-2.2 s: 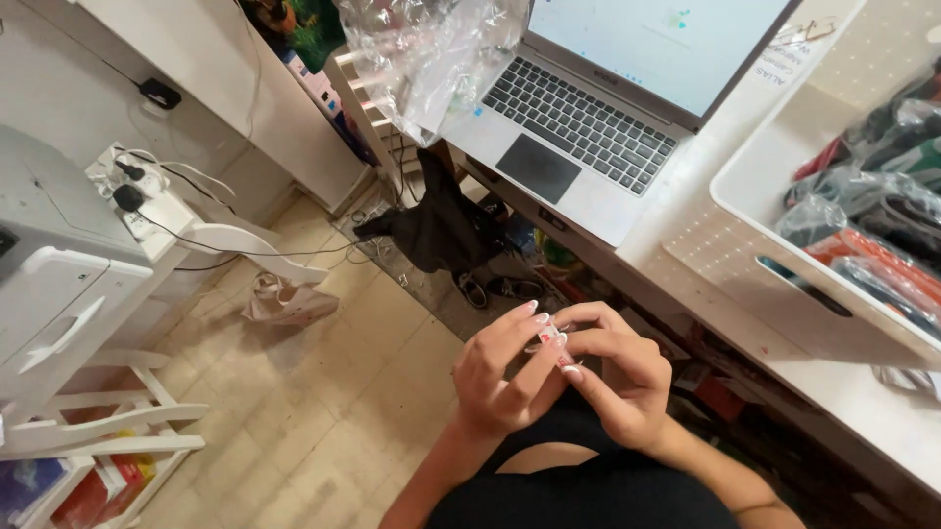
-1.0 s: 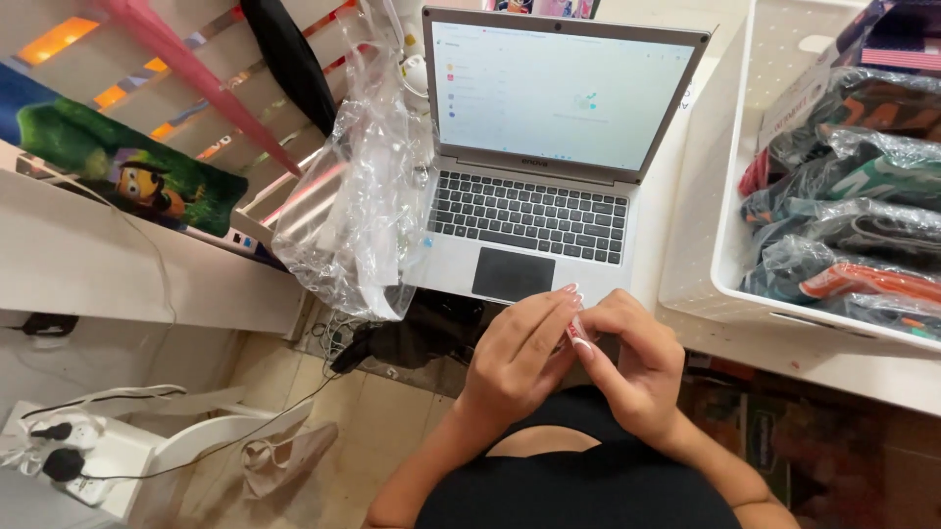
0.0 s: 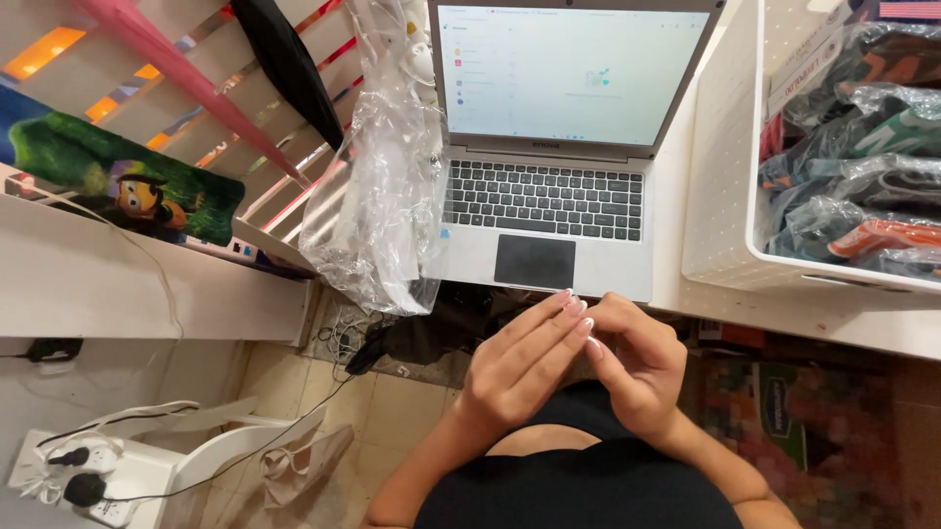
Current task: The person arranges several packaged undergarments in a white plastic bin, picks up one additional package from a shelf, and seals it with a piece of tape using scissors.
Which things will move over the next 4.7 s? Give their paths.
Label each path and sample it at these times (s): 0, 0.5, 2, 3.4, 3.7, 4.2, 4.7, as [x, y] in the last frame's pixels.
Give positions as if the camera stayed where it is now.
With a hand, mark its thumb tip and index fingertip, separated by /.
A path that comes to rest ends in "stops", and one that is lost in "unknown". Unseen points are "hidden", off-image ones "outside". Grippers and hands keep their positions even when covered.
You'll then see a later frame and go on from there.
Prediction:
small tape roll with red lettering: [583, 324] [586, 338] [597, 331] [607, 336] [608, 340] [605, 334] [611, 343]
left hand: [579, 345]/[586, 324] [595, 349]/[583, 319] [602, 346]/[588, 302] [610, 354]/[597, 305] [593, 348]/[601, 314] [608, 354]/[594, 308] [628, 370]/[609, 318]
right hand: [589, 341]/[578, 329] [599, 362]/[579, 338] [613, 358]/[587, 339] [623, 369]/[599, 343] stops

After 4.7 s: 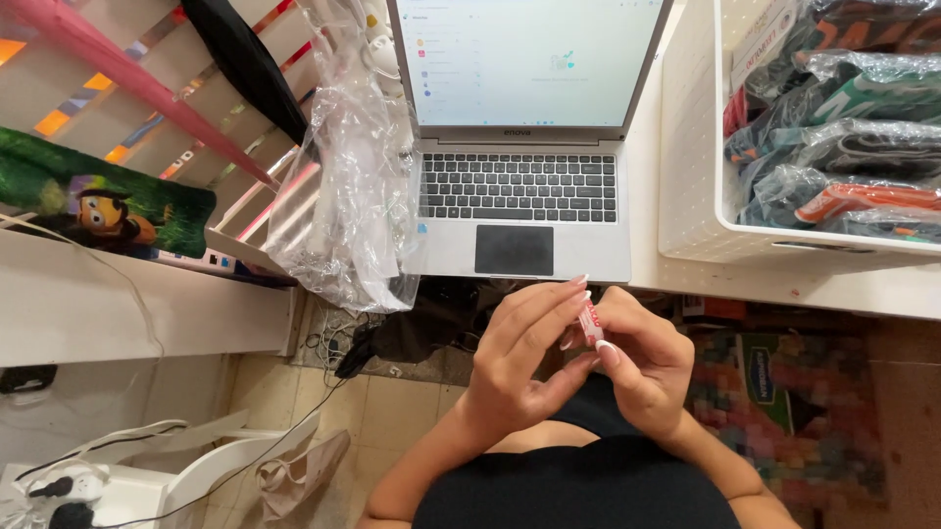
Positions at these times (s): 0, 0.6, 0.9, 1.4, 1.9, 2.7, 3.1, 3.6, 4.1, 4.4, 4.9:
left hand: [608, 349]/[585, 298] [596, 343]/[591, 310] [584, 330]/[563, 289] [585, 340]/[596, 321] [582, 329]/[591, 309] [582, 326]/[599, 318] [585, 331]/[569, 291] [587, 334]/[575, 299] [576, 327]/[571, 300] [573, 326]/[568, 298] [589, 341]/[577, 305]
right hand: [598, 347]/[576, 325] [605, 344]/[584, 324] [595, 347]/[574, 325] [601, 342]/[585, 334] [595, 338]/[578, 333] [597, 332]/[571, 321] [579, 345]/[558, 326] [585, 346]/[562, 324] [590, 342]/[564, 328] [585, 344]/[563, 327] [584, 349]/[565, 328]

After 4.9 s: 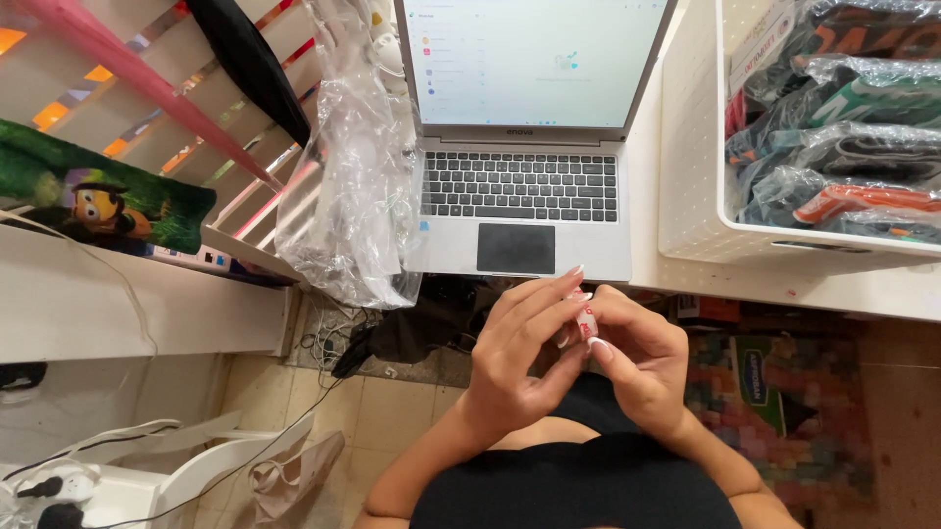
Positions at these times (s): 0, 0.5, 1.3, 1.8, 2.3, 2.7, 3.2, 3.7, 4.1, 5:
left hand: [596, 334]/[585, 297] [591, 322]/[574, 282] [594, 324]/[596, 312] [589, 330]/[574, 292] [587, 323]/[571, 291] [585, 324]/[576, 296] [585, 321]/[566, 291] [586, 327]/[581, 302] [600, 334]/[592, 305] [605, 348]/[582, 298]
right hand: [590, 342]/[571, 322] [588, 339]/[568, 318] [593, 338]/[579, 323] [586, 341]/[572, 321] [590, 344]/[570, 324] [595, 339]/[576, 325] [594, 342]/[566, 318] [593, 341]/[579, 329] [602, 350]/[579, 334] [604, 357]/[583, 332]

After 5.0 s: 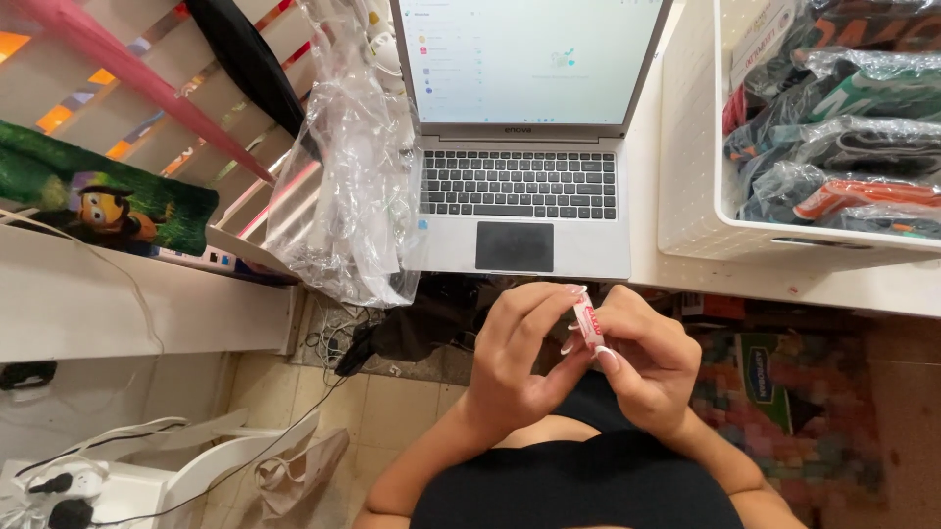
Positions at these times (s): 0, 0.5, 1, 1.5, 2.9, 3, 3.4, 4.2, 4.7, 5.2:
small tape roll with red lettering: [588, 323] [594, 325] [582, 319] [585, 325] [620, 425] [663, 434] outside outside outside outside
left hand: [598, 345]/[575, 295] [589, 322]/[588, 301] [588, 328]/[576, 295] [598, 348]/[578, 300] [631, 435]/[616, 392] [675, 448]/[660, 400] outside outside outside outside
right hand: [597, 354]/[577, 330] [603, 348]/[579, 325] [591, 349]/[574, 324] [593, 346]/[574, 328] [620, 448]/[603, 425] [663, 459]/[645, 432] outside/[929, 482] outside outside outside

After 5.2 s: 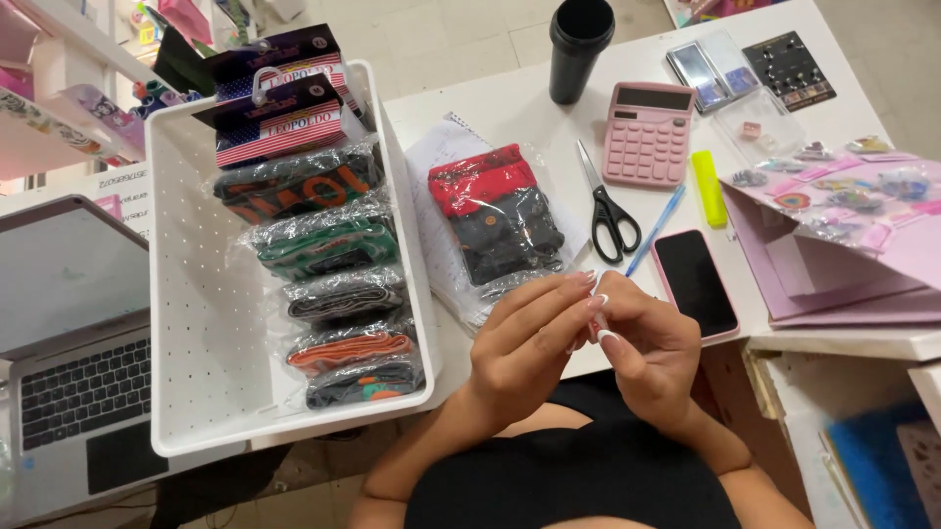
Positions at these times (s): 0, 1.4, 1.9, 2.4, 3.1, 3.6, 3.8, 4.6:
small tape roll with red lettering: [595, 320] [622, 206] [583, 191] [619, 206] [632, 221] [619, 221] stops
left hand: [591, 318]/[600, 305] [633, 237]/[611, 163] [582, 213]/[557, 167] [608, 220]/[612, 188] [618, 222]/[631, 197] [615, 225]/[603, 191] [614, 228]/[607, 199] [610, 226]/[596, 182]
right hand: [598, 333]/[579, 324] [632, 246]/[612, 219] [599, 213]/[575, 206] [628, 219]/[609, 219] [642, 230]/[622, 226] [632, 233]/[606, 233] [629, 234]/[607, 236] [626, 246]/[610, 237]

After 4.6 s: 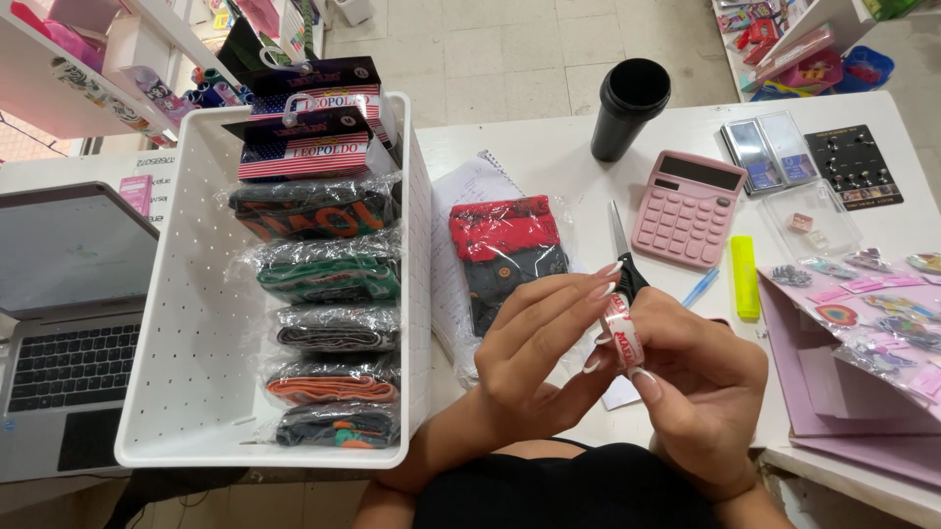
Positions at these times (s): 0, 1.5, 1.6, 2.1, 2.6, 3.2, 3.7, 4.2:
small tape roll with red lettering: [622, 334] [617, 328] [614, 326] [620, 330] [628, 327] [610, 316] [604, 313] [615, 327]
left hand: [613, 343]/[604, 294] [609, 334]/[598, 293] [608, 334]/[597, 291] [618, 336]/[612, 301] [625, 339]/[623, 315] [608, 328]/[591, 284] [597, 321]/[581, 284] [610, 339]/[600, 294]
right hand: [627, 369]/[612, 350] [632, 358]/[605, 333] [634, 353]/[603, 329] [636, 346]/[612, 339] [634, 355]/[619, 331] [627, 362]/[605, 322] [631, 348]/[600, 318] [626, 346]/[605, 343]

